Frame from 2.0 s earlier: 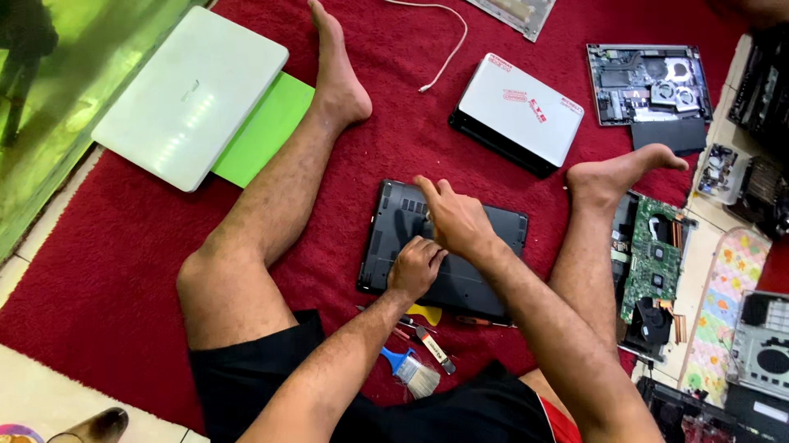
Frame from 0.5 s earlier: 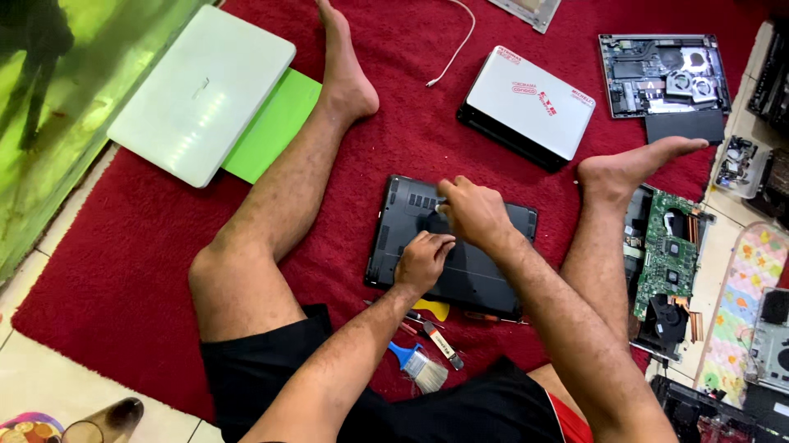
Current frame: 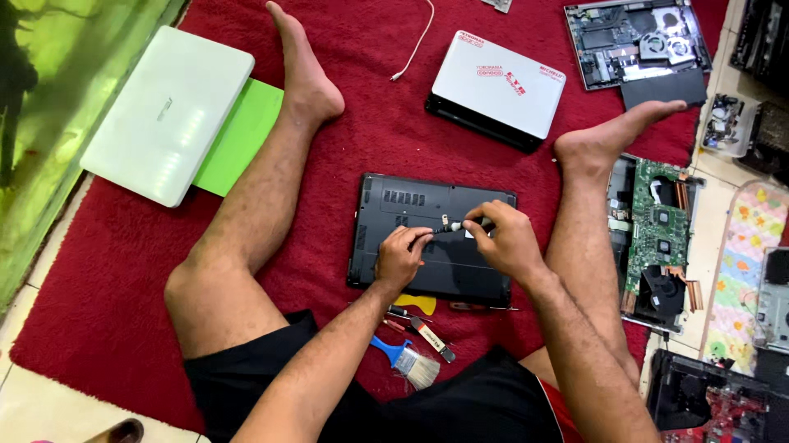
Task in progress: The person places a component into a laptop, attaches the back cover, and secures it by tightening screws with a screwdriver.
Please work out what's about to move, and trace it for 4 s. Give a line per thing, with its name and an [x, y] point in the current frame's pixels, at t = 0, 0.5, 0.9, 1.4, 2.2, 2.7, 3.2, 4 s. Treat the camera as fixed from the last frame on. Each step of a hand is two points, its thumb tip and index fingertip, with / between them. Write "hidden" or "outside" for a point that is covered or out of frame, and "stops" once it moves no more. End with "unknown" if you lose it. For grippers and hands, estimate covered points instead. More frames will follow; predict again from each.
silver and black screwdriver: [460, 226] [463, 231] [464, 209] [451, 215] [450, 212] [448, 217] stops
left hand: [431, 234]/[432, 231] [435, 235]/[435, 235] [448, 232]/[451, 212] [442, 235]/[445, 214] [428, 224]/[439, 221] [429, 222]/[440, 219] [429, 226]/[439, 221] [433, 228]/[443, 222]
right hand: [465, 223]/[468, 219] [464, 230]/[467, 225] [467, 205]/[471, 206] [454, 209]/[454, 208] [455, 207]/[462, 208] [454, 204]/[457, 202] [447, 218]/[433, 193] [456, 210]/[452, 201]

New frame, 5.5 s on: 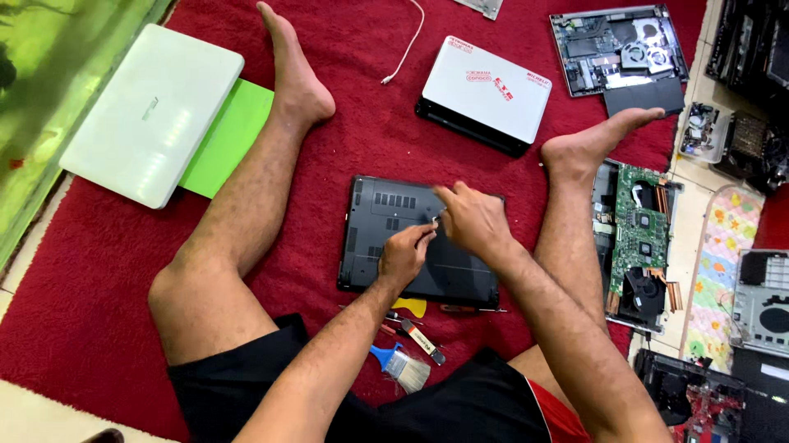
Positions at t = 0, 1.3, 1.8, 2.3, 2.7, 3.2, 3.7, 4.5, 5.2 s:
silver and black screwdriver: [440, 218] [480, 223] [519, 227] [522, 225] [503, 223] hidden hidden hidden [507, 218]
left hand: [435, 231]/[436, 225] [438, 226]/[437, 230] [480, 224]/[477, 224] [498, 232]/[496, 230] [484, 235]/[490, 226] [503, 228]/[501, 209] [498, 230]/[498, 220] [496, 225]/[498, 213] [486, 263]/[476, 221]
right hand: [446, 208]/[448, 204] [484, 222]/[485, 215] [525, 229]/[527, 220] [528, 227]/[529, 222] [518, 221]/[514, 221] [515, 218]/[518, 211] [513, 218]/[515, 212] [517, 222]/[513, 211] [510, 215]/[513, 212]

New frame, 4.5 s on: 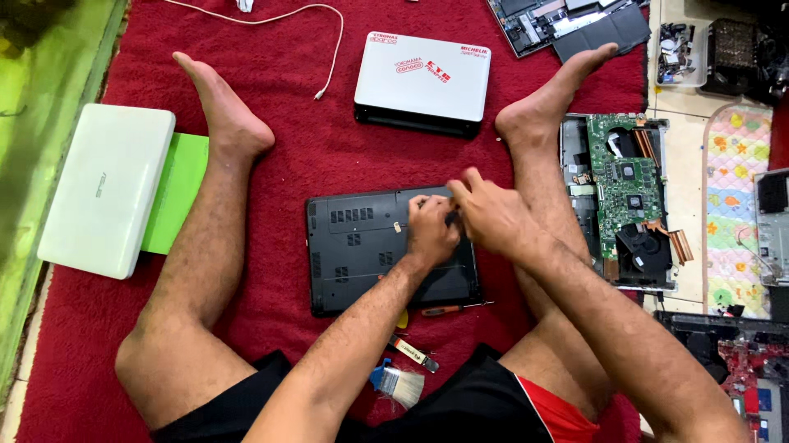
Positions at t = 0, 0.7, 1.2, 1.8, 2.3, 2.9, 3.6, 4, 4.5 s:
black laptop with stickers on its lid: [392, 250] [392, 250] [392, 250] [392, 250] [392, 250] [394, 247] [381, 253] [363, 261] [140, 223]
silver and black screwdriver: hidden [464, 208] [465, 210] [463, 208] [490, 185] [480, 210] stops
left hand: [459, 216]/[457, 204] [453, 260]/[433, 219] [454, 264]/[435, 221] [453, 263]/[434, 220] [363, 307]/[365, 292] [327, 258]/[316, 265] [245, 102]/[159, 72] [244, 100]/[152, 53] [101, 317]/[121, 285]
right hand: [477, 210]/[468, 200] [463, 206]/[464, 202] [466, 221]/[447, 183] [467, 208]/[467, 202] [480, 206]/[478, 197] [450, 239]/[481, 228] [575, 77]/[597, 73] [565, 65]/[598, 64] [570, 77]/[544, 29]

